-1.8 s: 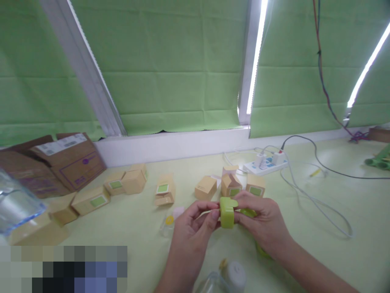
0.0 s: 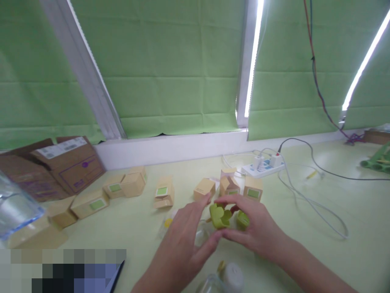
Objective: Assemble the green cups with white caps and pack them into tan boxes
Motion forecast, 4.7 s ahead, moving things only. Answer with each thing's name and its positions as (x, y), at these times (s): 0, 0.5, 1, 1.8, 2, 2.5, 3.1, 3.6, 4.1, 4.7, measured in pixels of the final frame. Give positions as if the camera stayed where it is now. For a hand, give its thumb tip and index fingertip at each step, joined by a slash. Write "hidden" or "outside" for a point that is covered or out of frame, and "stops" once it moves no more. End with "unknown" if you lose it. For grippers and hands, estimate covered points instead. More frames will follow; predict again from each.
green plastic cup: (220, 216) (198, 208) (191, 201) (209, 211) (210, 207) (210, 206) (210, 207) (207, 210) (210, 207) (211, 208)
small yellow loop handle: (208, 220) (190, 220) (194, 217) (200, 213) (202, 212) (200, 210) (200, 208) hidden hidden hidden
white rounded cap: (233, 277) (233, 277) (234, 245) (221, 211) (221, 208) (220, 205) (219, 208) (217, 211) (220, 211) (220, 214)
left hand: (214, 232)/(211, 199) (202, 213)/(199, 191) (194, 200)/(185, 191) (216, 212)/(215, 201) (219, 216)/(214, 197) (214, 213)/(210, 196) (213, 210)/(209, 197) (215, 213)/(208, 207) (215, 210)/(217, 198) (208, 210)/(212, 197)
right hand: (219, 233)/(216, 205) outside/(232, 259) (230, 262)/(234, 240) (222, 222)/(219, 207) (222, 219)/(218, 200) (224, 210)/(222, 197) (220, 215)/(218, 201) (218, 220)/(219, 203) (217, 221)/(215, 205) (219, 218)/(212, 204)

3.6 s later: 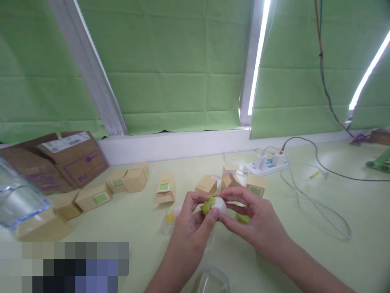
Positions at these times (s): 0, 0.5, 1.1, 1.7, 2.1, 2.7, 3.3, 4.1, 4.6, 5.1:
green plastic cup: (208, 206) (211, 203) (212, 204) (212, 205) (214, 208) (201, 205) (195, 201) (209, 213) (214, 208) (215, 205)
white rounded cap: (219, 207) (221, 207) (221, 210) (221, 208) (223, 208) (201, 200) (194, 196) (217, 210) (221, 205) (223, 204)
clear plastic cover with yellow sticker: (204, 233) (204, 233) (204, 233) (204, 233) (204, 233) (204, 233) (207, 228) (226, 211) (227, 207) (225, 206)
left hand: (216, 209)/(209, 203) (217, 205)/(218, 194) (210, 206)/(213, 194) (215, 206)/(217, 193) (216, 204)/(218, 192) (214, 205)/(200, 186) (201, 195)/(199, 190) (228, 227)/(215, 201) (221, 218)/(214, 199) (220, 214)/(216, 197)
right hand: (219, 216)/(220, 199) (218, 217)/(216, 201) (220, 214)/(213, 200) (219, 217)/(214, 195) (219, 217)/(218, 197) (226, 211)/(219, 198) (218, 237)/(207, 212) (227, 198)/(218, 202) (226, 199)/(218, 194) (223, 204)/(217, 194)

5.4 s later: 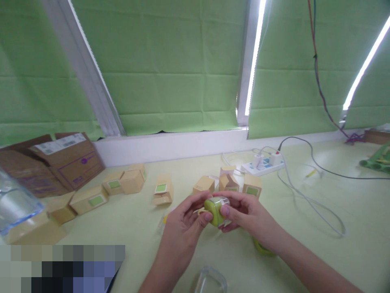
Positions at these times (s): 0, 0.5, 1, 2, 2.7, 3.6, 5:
green plastic cup: (213, 212) (213, 211) (211, 204) (250, 172) (242, 199) (221, 204) hidden
small yellow loop handle: (200, 212) (202, 211) (200, 201) hidden (247, 189) (223, 198) hidden
clear plastic cover with yellow sticker: (221, 209) (222, 207) (220, 206) (251, 175) (244, 214) (220, 212) hidden
small tan box with green label: (229, 181) (229, 181) (229, 181) (226, 178) (209, 205) (218, 221) (220, 227)
left hand: (213, 211)/(212, 195) (211, 207)/(212, 197) (215, 209)/(201, 196) (231, 186)/(232, 170) (212, 219)/(218, 205) (211, 225)/(208, 210) (208, 217)/(212, 209)
right hand: (220, 210)/(211, 198) (217, 206)/(211, 199) (218, 219)/(213, 190) (249, 176)/(255, 163) (236, 231)/(238, 191) (223, 221)/(218, 195) (224, 220)/(216, 207)

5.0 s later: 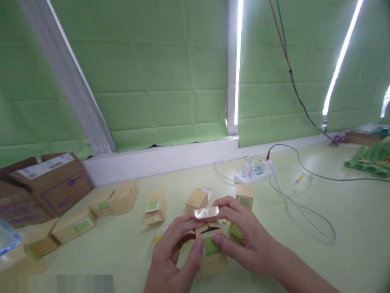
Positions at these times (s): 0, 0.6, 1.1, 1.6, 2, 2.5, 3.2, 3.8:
small tan box with green label: (211, 247) (211, 249) (211, 250) (213, 252) (212, 241) (220, 201) (220, 204) (215, 200)
left hand: (200, 237)/(203, 228) (195, 229)/(202, 224) (194, 233)/(203, 237) (206, 242)/(208, 241) (205, 238)/(206, 226) (176, 228)/(185, 226) (165, 229)/(176, 230) (170, 228)/(180, 228)
right hand: (215, 239)/(207, 225) (212, 253)/(209, 237) (214, 247)/(216, 229) (215, 246)/(214, 235) (216, 238)/(213, 228) (222, 202)/(218, 199) (221, 201)/(219, 201) (221, 216)/(222, 214)

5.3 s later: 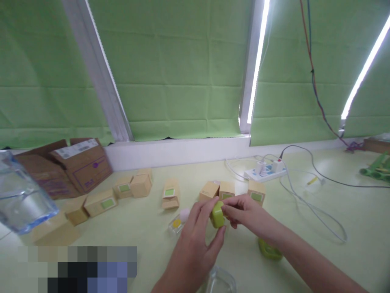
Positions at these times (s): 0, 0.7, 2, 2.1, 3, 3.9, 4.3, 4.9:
green plastic cup: (218, 214) (220, 213) (221, 217) (221, 217) (226, 210) (227, 220) (227, 214) (195, 199)
small yellow loop handle: (222, 210) (226, 211) hidden hidden (221, 210) (216, 216) (218, 209) (188, 204)
left hand: (219, 227)/(220, 200) (229, 226)/(220, 204) (227, 228)/(224, 209) (227, 228)/(224, 209) (220, 215)/(217, 201) (210, 215)/(209, 227) (228, 226)/(222, 201) (205, 201)/(193, 191)
right hand: (218, 209)/(216, 217) (226, 213)/(222, 205) (225, 214)/(225, 220) (225, 216)/(224, 221) (226, 215)/(221, 198) (228, 226)/(223, 204) (235, 225)/(224, 201) (227, 236)/(222, 236)

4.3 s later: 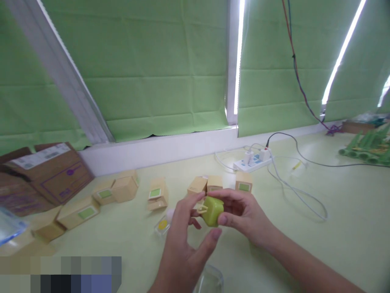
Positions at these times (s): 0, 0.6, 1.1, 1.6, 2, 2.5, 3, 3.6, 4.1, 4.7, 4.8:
green plastic cup: (213, 211) (179, 199) (181, 200) (178, 200) (167, 201) (172, 199) (190, 203) (197, 204) (197, 207) stops
small yellow loop handle: (200, 208) (169, 206) (167, 210) (166, 215) (165, 218) hidden hidden (187, 206) (188, 210) hidden hidden
clear plastic cover with yellow sticker: (209, 280) (209, 280) (208, 269) (213, 225) stops
white rounded cap: hidden (175, 261) (175, 261) (175, 261) (175, 261) (174, 271) (213, 198) (208, 201) (207, 206) (207, 210) (207, 210)
left hand: (212, 224)/(205, 198) (188, 201)/(176, 191) (179, 198)/(179, 193) (171, 195)/(179, 197) (156, 194)/(168, 199) (164, 195)/(172, 196) (195, 206)/(188, 190) (204, 213)/(195, 189) (207, 212)/(198, 200) (201, 208)/(198, 195) (202, 207)/(199, 196)
right hand: (217, 223)/(207, 198) (214, 233)/(208, 234) outside/(196, 260) (211, 239)/(204, 212) outside/(170, 265) (175, 287)/(173, 262) (215, 205)/(217, 191) (210, 211)/(211, 196) (207, 217)/(206, 202) (209, 220)/(202, 205) (207, 222)/(202, 206)

